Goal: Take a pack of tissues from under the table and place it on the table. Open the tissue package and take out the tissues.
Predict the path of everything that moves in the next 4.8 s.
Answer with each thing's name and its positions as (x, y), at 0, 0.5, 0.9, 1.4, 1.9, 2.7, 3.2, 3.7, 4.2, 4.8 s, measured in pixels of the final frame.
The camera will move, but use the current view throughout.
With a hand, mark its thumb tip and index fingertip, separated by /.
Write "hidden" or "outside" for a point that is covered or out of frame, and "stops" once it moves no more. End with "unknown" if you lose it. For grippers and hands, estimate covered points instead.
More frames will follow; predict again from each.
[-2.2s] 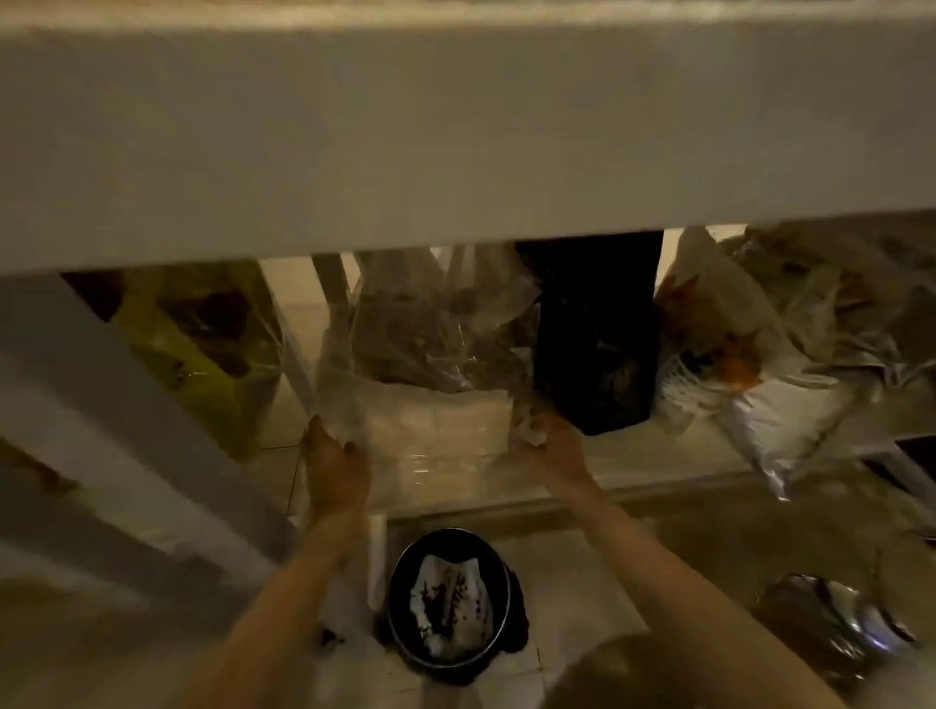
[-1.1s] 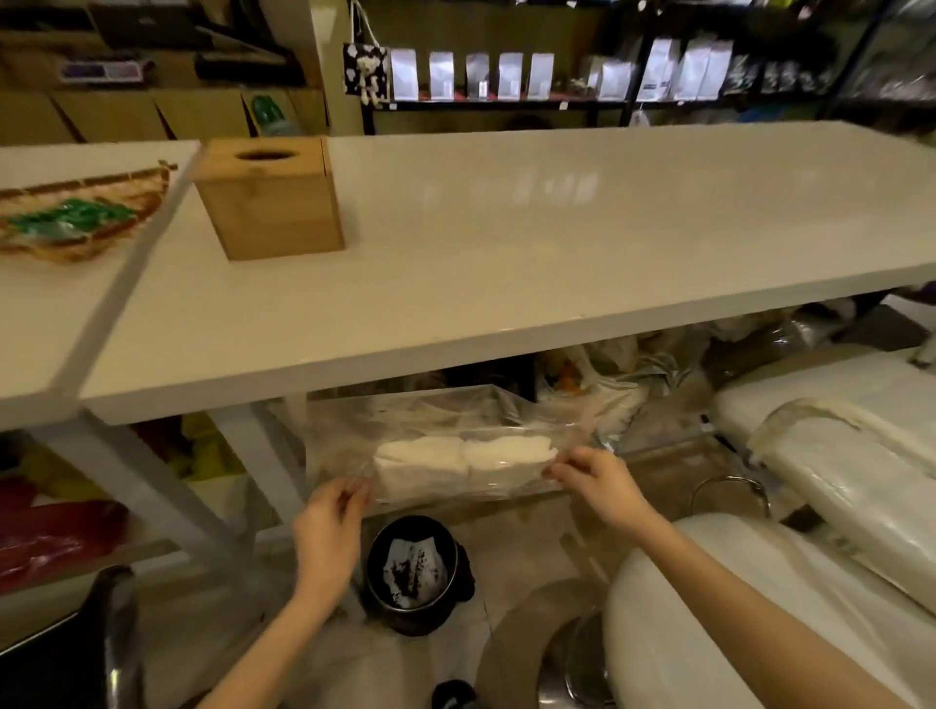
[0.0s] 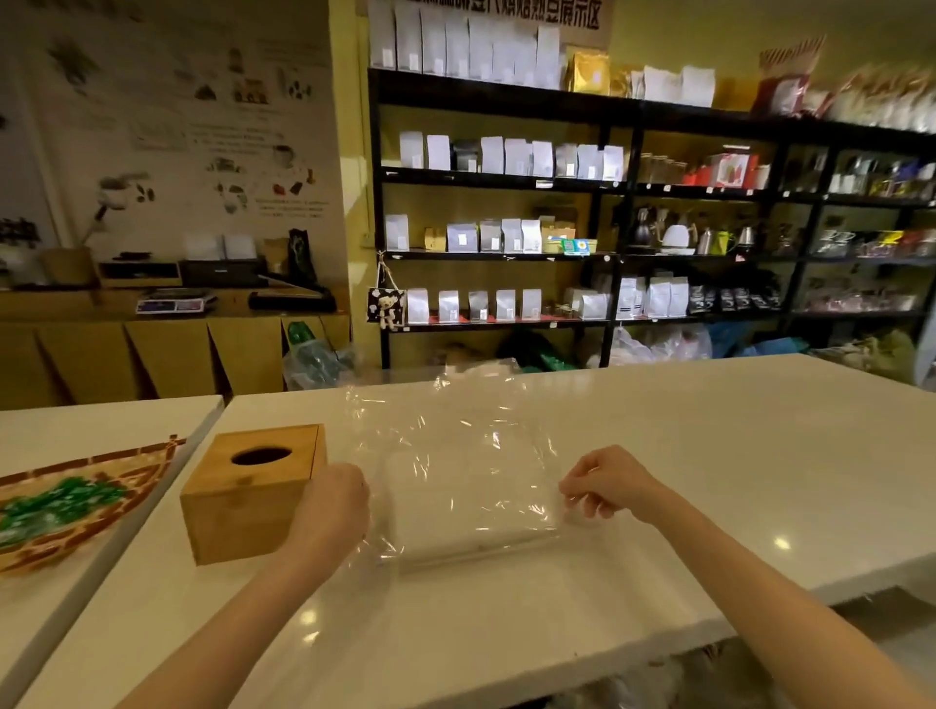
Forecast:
clear plastic bag: (453, 471) (449, 488) (448, 488) (438, 501) (437, 501) (442, 512) stops
stack of white tissues: (427, 504) (419, 513) (428, 526) (426, 528) (409, 520) stops
stack of white tissues: (507, 494) (496, 498) (512, 517) (503, 504) (479, 490) stops
left hand: (349, 486)/(355, 511) (381, 466)/(378, 457) (519, 447)/(534, 482) (510, 445)/(511, 478) (464, 490)/(467, 496) (460, 544)/(467, 489) (411, 476)/(413, 421) (247, 494)/(229, 434) (236, 491)/(232, 440) (234, 467)/(231, 433)
right hand: (564, 492)/(572, 494) (542, 502)/(549, 504) (553, 497)/(553, 496) (572, 454)/(572, 455) (502, 497)/(478, 493) (508, 513)/(489, 476) (441, 480)/(432, 457) (275, 490)/(291, 424) (273, 485)/(285, 432) (273, 465)/(283, 434)

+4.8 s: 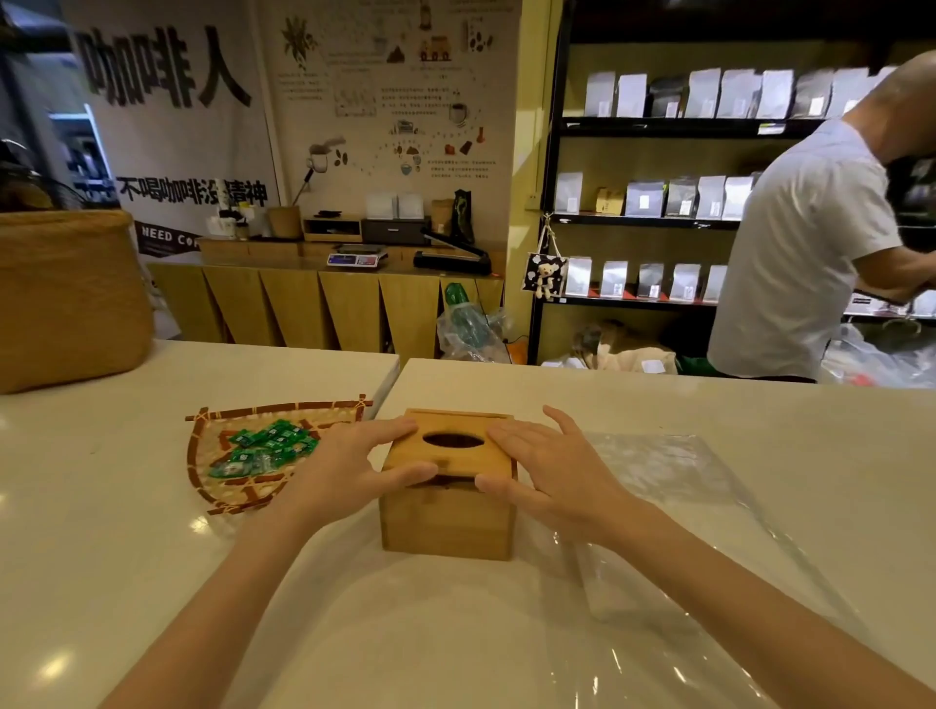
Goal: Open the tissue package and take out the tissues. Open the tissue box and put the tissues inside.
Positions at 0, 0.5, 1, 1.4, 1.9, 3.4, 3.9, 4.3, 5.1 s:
clear plastic bag: (687, 570) (687, 570) (687, 570) (687, 570) (703, 599) (674, 569) (665, 577) stops
stack of white tissues: (622, 577) (622, 577) (622, 577) (622, 577) (622, 577) (677, 592) outside outside (689, 532)
left hand: (436, 464)/(424, 414) (427, 373)/(430, 381) (428, 390)/(420, 386) (615, 518)/(614, 497) outside/(777, 670) (610, 489)/(593, 509) (624, 542)/(608, 505) (649, 568)/(605, 497) (667, 505)/(717, 621)
right hand: (481, 475)/(477, 424) (492, 377)/(490, 403) (496, 393)/(487, 398) (620, 493)/(652, 469) (656, 551)/(679, 491) (695, 673)/(657, 570) outside outside (745, 542)/(714, 520)

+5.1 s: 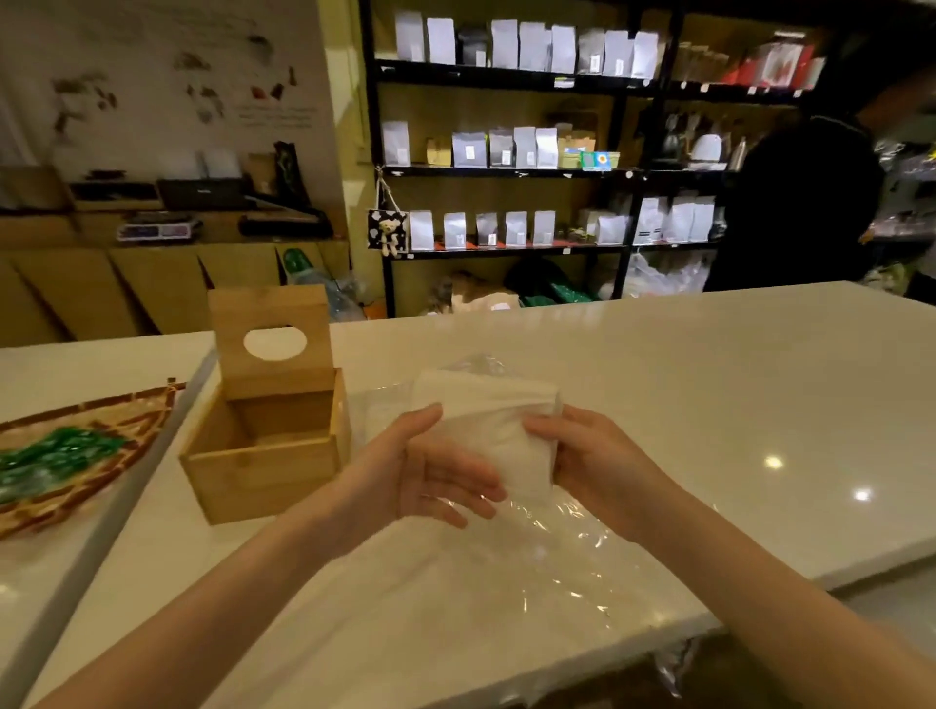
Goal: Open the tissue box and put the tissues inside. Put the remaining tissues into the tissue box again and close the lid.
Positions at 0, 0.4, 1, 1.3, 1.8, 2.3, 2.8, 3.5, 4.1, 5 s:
stack of white tissues: (486, 428) (357, 441) (267, 377) (271, 400) (279, 402) (281, 407) (290, 423) (290, 436) (301, 444) (286, 430)
left hand: (454, 407)/(501, 487) (279, 384)/(344, 401) (221, 372)/(251, 381) (219, 384)/(250, 399) (237, 380)/(220, 401) (244, 397)/(223, 404) (253, 408)/(235, 422) (240, 408)/(235, 404) (219, 455)/(234, 410) (491, 452)/(515, 430)
right hand: (522, 424)/(499, 413) (405, 459)/(360, 414) (332, 358)/(310, 369) (303, 375)/(292, 384) (308, 371)/(309, 375) (309, 379)/(318, 376) (315, 397)/(330, 406) (323, 395)/(336, 393) (349, 430)/(352, 420) (490, 406)/(483, 371)

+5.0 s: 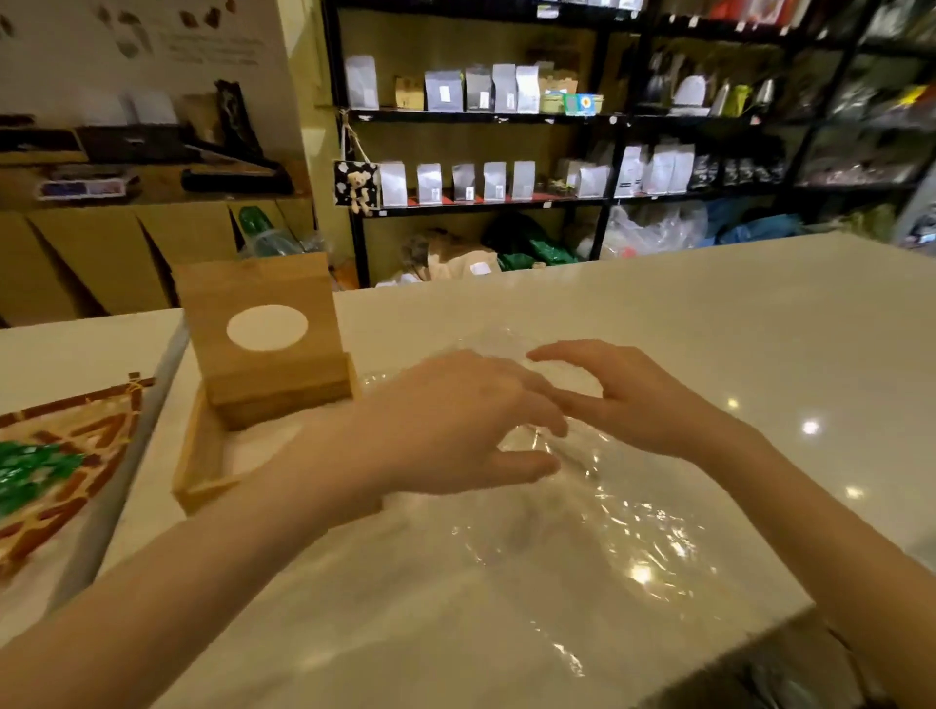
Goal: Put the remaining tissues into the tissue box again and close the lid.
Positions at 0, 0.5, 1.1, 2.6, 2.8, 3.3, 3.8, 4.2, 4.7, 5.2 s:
clear plastic bag: (563, 504) (536, 464) (523, 454) (507, 465) (509, 466) (539, 466) stops
stack of white tissues: (565, 408) (565, 408) (559, 408) (680, 542) (689, 560) (781, 462) (498, 388) (348, 427) (313, 405) (308, 425)
left hand: (576, 458)/(589, 424) (694, 540)/(683, 468) (670, 430)/(679, 386) (561, 425)/(532, 383) (564, 435)/(533, 382) (569, 406)/(550, 390) (443, 324)/(544, 435) (314, 392)/(336, 376) (231, 372)/(264, 361) (188, 395)/(223, 409)
right hand: (538, 390)/(521, 349) (743, 517)/(713, 509) (694, 483)/(667, 456) (703, 677)/(678, 534) (754, 675)/(710, 576) (922, 505)/(862, 447) (560, 439)/(514, 380) (390, 467)/(298, 425) (348, 305)/(295, 373) (308, 364)/(305, 381)

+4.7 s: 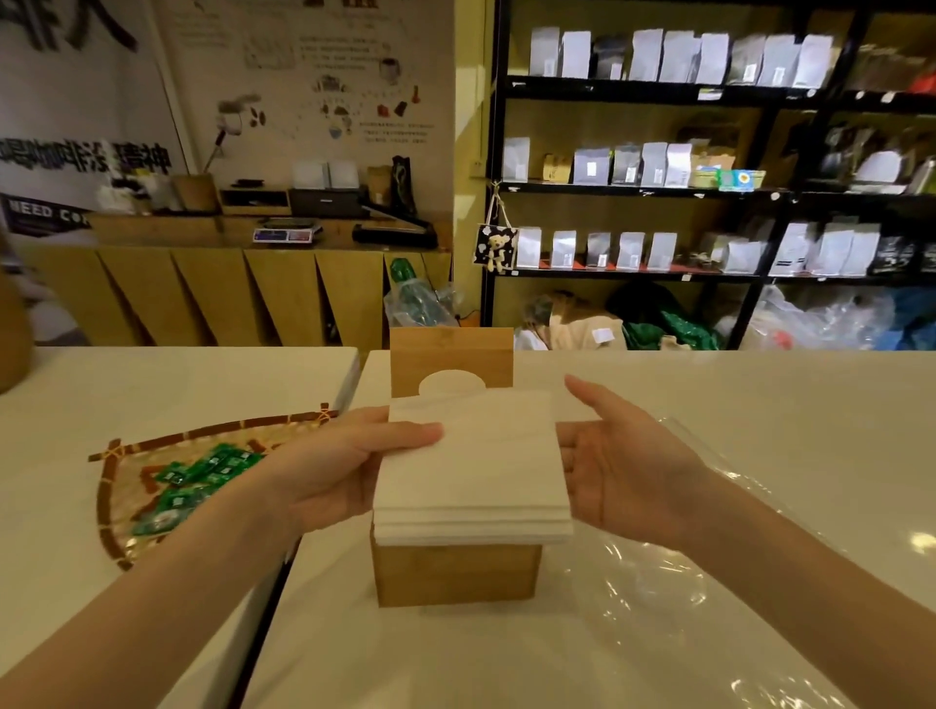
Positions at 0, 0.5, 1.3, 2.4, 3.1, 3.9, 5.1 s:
stack of white tissues: (472, 465) (449, 476) (451, 469) (452, 490) (454, 487) (452, 488) (466, 488)
wooden tissue box with hinged lid: (456, 548) (456, 548) (456, 548) (456, 548) (456, 548) (456, 548) (461, 493)
left hand: (446, 437)/(457, 424) (410, 452)/(426, 467) (419, 442)/(404, 450) (417, 445)/(398, 475) (430, 514)/(405, 482) (394, 505)/(396, 474) (416, 385)/(414, 320)
right hand: (549, 387)/(491, 444) (500, 436)/(494, 452) (490, 435)/(495, 432) (485, 450)/(504, 466) (492, 507)/(478, 453) (492, 511)/(496, 466) (494, 373)/(492, 329)

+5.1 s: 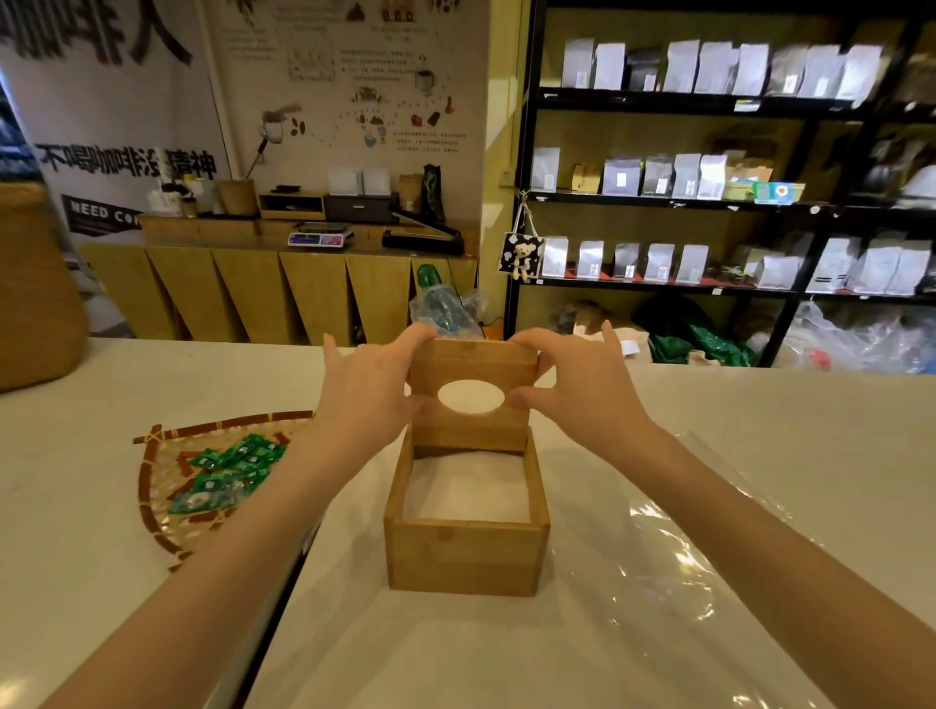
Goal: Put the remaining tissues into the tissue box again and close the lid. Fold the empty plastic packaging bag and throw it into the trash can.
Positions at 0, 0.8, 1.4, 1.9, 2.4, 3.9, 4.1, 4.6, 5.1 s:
clear plastic bag: (695, 577) (695, 577) (695, 577) (666, 602) (698, 544) (709, 445) (723, 390) (681, 484) (678, 528)
wooden tissue box with hinged lid: (468, 490) (471, 515) stops
left hand: (433, 387)/(433, 325) (437, 522)/(436, 455) (595, 589)/(566, 548) (654, 628)/(614, 581) (650, 521)/(618, 474) (724, 490)/(567, 365) (786, 489)/(604, 396) (664, 466)/(624, 416) (654, 457)/(653, 433)
right hand: (507, 379)/(507, 336) (515, 519)/(504, 489) (637, 505)/(627, 446) (794, 561)/(827, 557) (861, 509)/(862, 471) (853, 421)/(837, 421) (898, 395)/(886, 399) (816, 465)/(789, 458) (832, 476)/(805, 451)

